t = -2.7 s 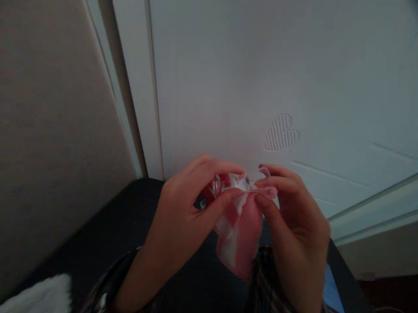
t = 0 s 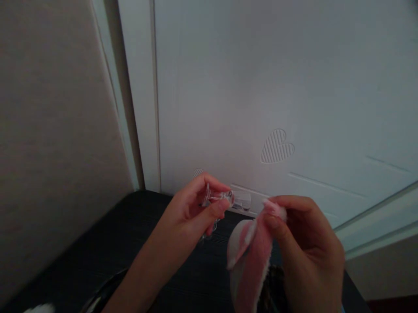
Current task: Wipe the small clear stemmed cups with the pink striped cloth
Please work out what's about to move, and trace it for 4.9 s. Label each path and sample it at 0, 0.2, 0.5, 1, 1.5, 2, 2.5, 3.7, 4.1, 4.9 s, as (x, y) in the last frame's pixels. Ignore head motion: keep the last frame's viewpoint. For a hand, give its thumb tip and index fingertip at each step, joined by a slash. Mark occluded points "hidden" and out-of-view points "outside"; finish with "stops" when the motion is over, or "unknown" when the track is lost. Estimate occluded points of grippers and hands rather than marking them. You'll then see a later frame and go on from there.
small clear stemmed cup: (227, 198) (237, 207) (240, 212) (240, 221) (231, 209) (238, 224) (243, 220) (244, 225) (239, 209) (245, 207)
pink and white striped cloth: (252, 254) (262, 258) (267, 261) (254, 266) (249, 259) (236, 271) (239, 271) (222, 273) (230, 255) (213, 274)
left hand: (232, 199)/(230, 200) (240, 204)/(239, 205) (241, 201)/(240, 210) (247, 209)/(252, 205) (236, 196)/(235, 194) (247, 217)/(248, 218) (254, 211)/(258, 211) (249, 214)/(254, 220) (243, 208)/(246, 205) (249, 217)/(257, 220)
right hand: (262, 212)/(265, 207) (264, 214)/(256, 214) (264, 218)/(256, 217) (247, 224)/(247, 229) (258, 219)/(254, 225) (255, 211)/(254, 212) (253, 212)/(252, 217) (231, 249)/(231, 218) (229, 226)/(229, 201) (253, 218)/(249, 213)

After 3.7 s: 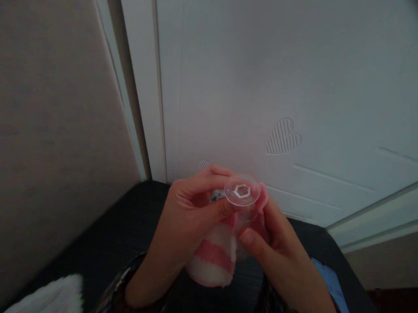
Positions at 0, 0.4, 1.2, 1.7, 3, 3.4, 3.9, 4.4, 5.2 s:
small clear stemmed cup: (243, 207) (239, 194) (245, 192) (250, 207) (259, 208) (251, 198) (250, 202) (247, 207) (262, 203)
pink and white striped cloth: (221, 247) (229, 234) (213, 250) (212, 246) (217, 246) (207, 243) (215, 224) (221, 216) (226, 217)
left hand: (248, 198)/(252, 202) (243, 193)/(245, 189) (248, 201)/(256, 205) (260, 222)/(253, 200) (247, 212)/(254, 199) (238, 207)/(245, 195) (237, 206)/(248, 200) (235, 212)/(242, 191) (244, 212)/(246, 203)
right hand: (230, 229)/(230, 201) (230, 209)/(229, 186) (253, 203)/(249, 199) (264, 200)/(258, 195) (280, 194)/(272, 210) (261, 210)/(262, 189) (245, 210)/(251, 196) (240, 214)/(247, 199) (253, 208)/(264, 189)

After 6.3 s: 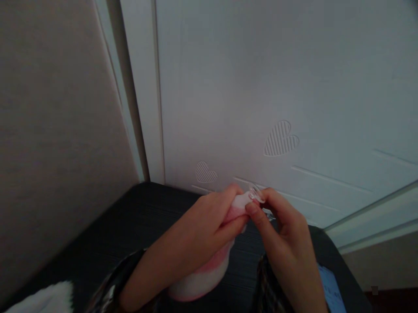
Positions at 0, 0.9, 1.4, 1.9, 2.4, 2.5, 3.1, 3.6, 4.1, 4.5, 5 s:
small clear stemmed cup: (252, 197) (225, 187) (212, 178) (214, 179) (228, 208) (230, 202) (229, 194) (222, 190) (232, 197) (237, 209) (236, 210)
pink and white striped cloth: (212, 256) (218, 230) (223, 225) (231, 244) (256, 258) (256, 265) (274, 260) (239, 235) (243, 251) (247, 242) (248, 241)
left hand: (248, 216)/(242, 218) (238, 189)/(235, 187) (228, 176)/(222, 180) (230, 178)/(221, 183) (253, 218)/(248, 184) (254, 214)/(245, 195) (252, 201)/(238, 189) (241, 193)/(231, 185) (246, 199)/(238, 191) (239, 199)/(236, 221) (247, 204)/(233, 230)
right hand: (248, 203)/(247, 215) (238, 204)/(234, 206) (234, 207)/(245, 202) (256, 206)/(254, 219) (266, 204)/(264, 213) (259, 206)/(255, 213) (281, 200)/(259, 202) (239, 214)/(234, 188) (247, 213)/(247, 198) (260, 215)/(256, 218) (273, 205)/(256, 210)

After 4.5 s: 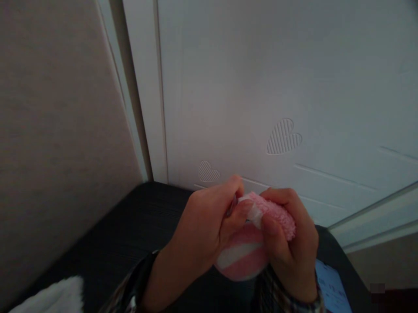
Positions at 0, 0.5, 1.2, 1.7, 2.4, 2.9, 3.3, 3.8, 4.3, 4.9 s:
small clear stemmed cup: (240, 204) (239, 205) (220, 195) (228, 197) (237, 200) (208, 185) (218, 190) (229, 194) (237, 193) (232, 187)
pink and white striped cloth: (251, 237) (252, 236) (259, 247) (249, 236) (244, 247) (256, 225) (261, 216) (263, 223) (258, 225) (254, 234)
left hand: (242, 195)/(239, 216) (251, 200)/(237, 225) (215, 170)/(208, 203) (224, 172)/(220, 203) (233, 189)/(226, 205) (223, 183)/(218, 167) unknown
right hand: (263, 210)/(259, 214) (277, 200)/(259, 206) (271, 204)/(270, 200) (262, 205)/(261, 203) (258, 205)/(265, 233) (264, 202)/(262, 196) (271, 197)/(283, 214) (275, 194)/(281, 198) (273, 196)/(272, 191) (261, 196)/(258, 201)

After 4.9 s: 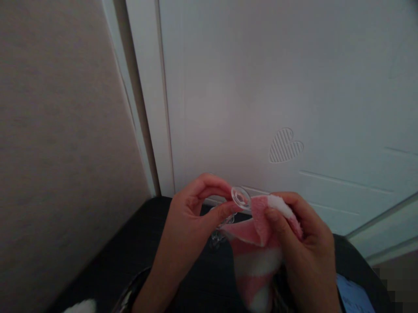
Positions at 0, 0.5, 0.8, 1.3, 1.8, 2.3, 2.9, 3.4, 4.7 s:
small clear stemmed cup: (235, 201) (238, 206) (234, 204) (232, 204) (225, 204) (229, 211) (229, 207) (230, 205) (228, 211)
pink and white striped cloth: (260, 248) (256, 235) (257, 238) (256, 241) (255, 243) (251, 248) (252, 243) (252, 244) (251, 246)
left hand: (239, 204)/(234, 197) (247, 210)/(241, 201) (243, 204)/(243, 207) (242, 206)/(248, 202) (240, 207)/(241, 204) (245, 216)/(247, 214) (241, 214)/(240, 212) (242, 210)/(244, 209) (249, 209)/(253, 212)
right hand: (264, 208)/(261, 213) (274, 205)/(270, 200) (263, 212)/(258, 206) (267, 224)/(252, 211) (266, 225)/(250, 214) (269, 227)/(251, 217) (282, 217)/(260, 209) (271, 225)/(256, 216) (272, 219)/(254, 211)

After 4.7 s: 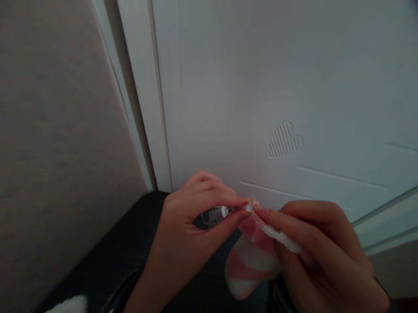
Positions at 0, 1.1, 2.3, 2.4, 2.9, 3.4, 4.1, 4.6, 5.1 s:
small clear stemmed cup: (229, 211) (231, 206) (234, 213) (234, 215) (242, 226) (241, 227) (233, 213) (227, 220) (236, 217)
pink and white striped cloth: (253, 250) (253, 248) (252, 257) (253, 260) (253, 269) (258, 268) (253, 257) (254, 268) (257, 268)
left hand: (250, 209)/(255, 213) (242, 206)/(249, 203) (245, 226)/(239, 203) (246, 229)/(242, 204) (251, 240)/(242, 220) (245, 229)/(244, 220) (239, 211)/(235, 170) (239, 223)/(224, 182) (254, 233)/(226, 199)
right hand: (275, 220)/(257, 212) (274, 225)/(259, 213) (281, 225)/(263, 222) (283, 226)/(263, 223) (285, 231)/(267, 231) (281, 231)/(270, 226) (266, 244)/(254, 240) (277, 234)/(254, 230) (275, 224)/(265, 218)

